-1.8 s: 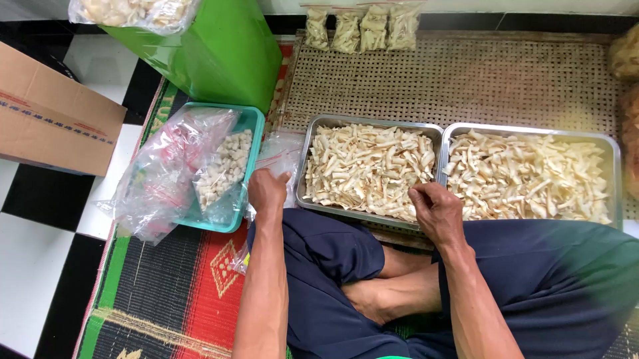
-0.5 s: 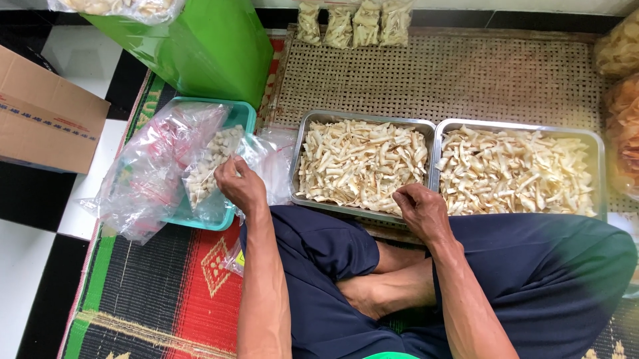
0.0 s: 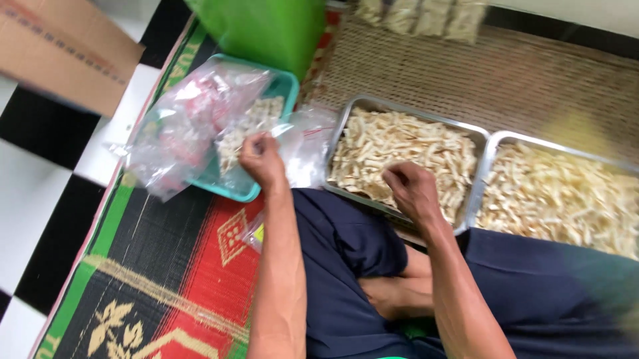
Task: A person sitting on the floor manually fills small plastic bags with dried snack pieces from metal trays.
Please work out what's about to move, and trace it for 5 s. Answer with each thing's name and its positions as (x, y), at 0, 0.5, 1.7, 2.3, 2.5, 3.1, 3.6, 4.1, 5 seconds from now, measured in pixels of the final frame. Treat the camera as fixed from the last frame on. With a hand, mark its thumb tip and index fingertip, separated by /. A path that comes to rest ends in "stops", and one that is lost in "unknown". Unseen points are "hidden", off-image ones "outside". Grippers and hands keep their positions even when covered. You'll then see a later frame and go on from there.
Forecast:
small clear zip bag: (280, 138) (277, 137) (358, 146) (448, 180) (455, 184) (446, 188) (438, 195) (438, 196) (415, 167)
left hand: (272, 135)/(270, 134) (230, 129)/(236, 130) (363, 146)/(344, 117) (467, 180)/(447, 165) (456, 178)/(456, 174) (463, 214)/(460, 153) (451, 210)/(453, 165) (447, 210)/(450, 174) (439, 182)/(415, 144)
right hand: (384, 175)/(386, 176) (300, 138)/(299, 134) (374, 141)/(375, 139) (450, 190)/(459, 191) (455, 191)/(463, 192) (452, 194)/(453, 195) (448, 189)/(451, 194) (451, 181)/(449, 187) (421, 206)/(431, 198)

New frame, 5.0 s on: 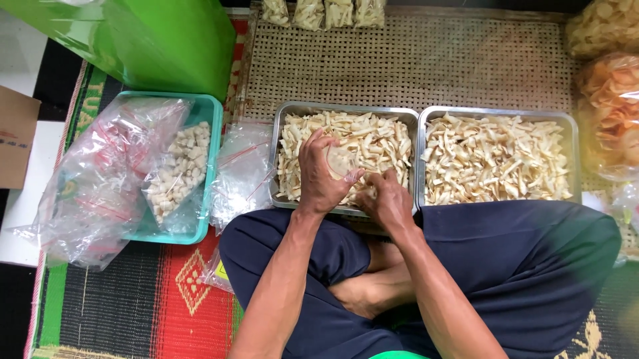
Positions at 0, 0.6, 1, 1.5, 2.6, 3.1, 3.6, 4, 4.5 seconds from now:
pinch of dried snack pieces: hidden (404, 177) (366, 160) hidden hidden hidden hidden hidden hidden
pinch of dried snack pieces: hidden hidden hidden hidden (386, 177) (400, 165) (354, 155) hidden hidden
left hand: (366, 173)/(336, 142) (369, 178)/(343, 146) (371, 176)/(348, 146) (368, 167)/(347, 143) (368, 169)/(334, 141) (372, 179)/(343, 145) (370, 173)/(346, 148) (365, 167)/(341, 146) (358, 164)/(338, 143)
right hand: (361, 196)/(369, 187) (391, 177)/(404, 159) (358, 160)/(365, 142) (357, 160)/(362, 152) (371, 179)/(378, 175) (389, 164)/(397, 160) (343, 153)/(352, 153) (350, 156)/(359, 162) (350, 158)/(354, 163)

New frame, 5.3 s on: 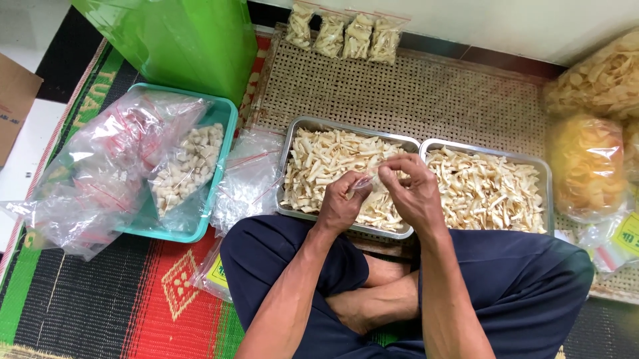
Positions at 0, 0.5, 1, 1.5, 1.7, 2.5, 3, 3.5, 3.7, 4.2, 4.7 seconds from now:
small clear zip bag: (370, 187) (373, 195) (366, 188) (362, 188) (358, 185) (350, 180) (350, 179) (360, 182) (362, 182) stops
pinch of dried snack pieces: hidden hidden hidden hidden hidden hidden hidden (407, 190) (386, 172) hidden hidden
left hand: (374, 186)/(374, 184) (363, 177)/(371, 183) (394, 203)/(359, 153) (381, 200)/(354, 155) (379, 192)/(356, 158) (370, 185)/(347, 163) (367, 181)/(350, 161) (374, 190)/(359, 163) (378, 194)/(362, 162) (378, 195)/(364, 162) (385, 201)/(356, 155)
right hand: (379, 168)/(379, 169) (386, 185)/(389, 182) (375, 194)/(376, 193) (367, 179)/(365, 195) (371, 180)/(366, 187) (376, 210)/(381, 200) (370, 212)/(372, 207) (402, 184)/(407, 180) (392, 173)/(393, 168) (372, 176)/(373, 165) (365, 194)/(370, 194)

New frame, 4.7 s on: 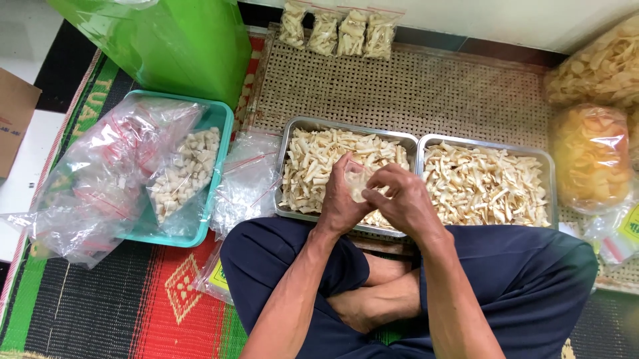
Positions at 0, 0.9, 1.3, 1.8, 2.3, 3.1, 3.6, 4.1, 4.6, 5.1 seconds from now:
small clear zip bag: (359, 184) (347, 178) (351, 182) (360, 186) (361, 186) (361, 185) (363, 184) (372, 188) (364, 188) (364, 194)
pinch of dried snack pieces: hidden hidden (390, 194) (414, 171) (376, 175) hidden hidden hidden hidden hidden
left hand: (383, 198)/(353, 153) (376, 187)/(344, 159) (377, 189)/(349, 161) (379, 197)/(357, 165) (380, 196)/(361, 167) (378, 195)/(362, 164) (378, 195)/(362, 164) (359, 189)/(349, 162) (364, 201)/(372, 157) (366, 219)/(367, 151)
right hand: (363, 192)/(368, 191) (365, 207)/(367, 196) (387, 202)/(388, 195) (409, 175)/(409, 169) (371, 180)/(371, 175) (372, 180)/(374, 168) (373, 171)/(382, 166) (392, 178)/(393, 184) (363, 185)/(369, 190) (362, 187)/(366, 190)

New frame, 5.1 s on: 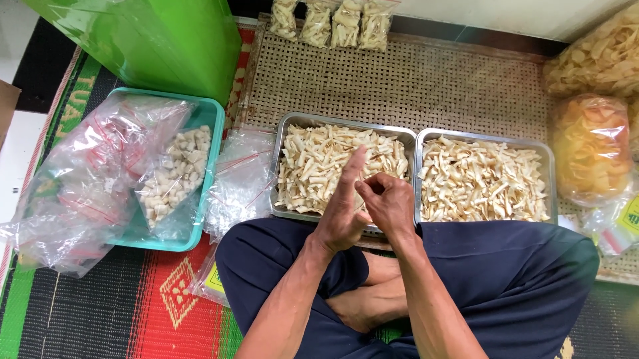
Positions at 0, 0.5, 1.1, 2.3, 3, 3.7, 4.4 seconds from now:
small clear zip bag: (360, 193) (367, 190) (335, 172) (345, 180) (348, 182) (352, 184) (356, 183)
pinch of dried snack pieces: hidden hidden hidden (408, 183) (367, 182) hidden hidden
left hand: (363, 222)/(363, 150) (388, 219)/(367, 151) (365, 180)/(333, 162) (367, 188)/(342, 159) (362, 190)/(346, 165) (365, 193)/(352, 170) (375, 195)/(353, 158)
right hand: (359, 186)/(363, 189) (371, 183)/(371, 186) (356, 215)/(377, 197) (400, 186)/(402, 176) (366, 197)/(359, 191) (366, 179)/(360, 174) (374, 176)/(368, 175)

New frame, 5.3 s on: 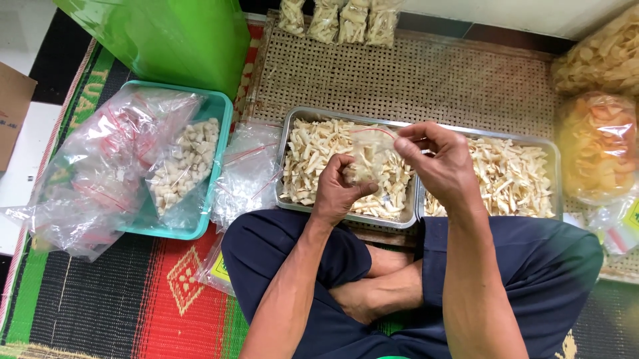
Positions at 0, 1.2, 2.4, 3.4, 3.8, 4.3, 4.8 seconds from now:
small clear zip bag: (369, 155) (364, 174) (358, 175) (350, 171) (352, 171) (360, 176) (361, 176)
pinch of dried snack pieces: hidden hidden hidden hidden (377, 196) (410, 171) (376, 163)
left hand: (381, 189)/(360, 165) (364, 167)/(362, 167) (374, 183)/(361, 159) (369, 174)/(350, 154) (369, 175)/(352, 155) (375, 183)/(360, 159) (377, 185)/(364, 160)
right hand: (394, 142)/(398, 134) (378, 173)/(379, 172) (373, 165)/(370, 170) (364, 208)/(370, 192) (376, 205)/(373, 194) (403, 175)/(408, 163) (371, 171)/(374, 160)

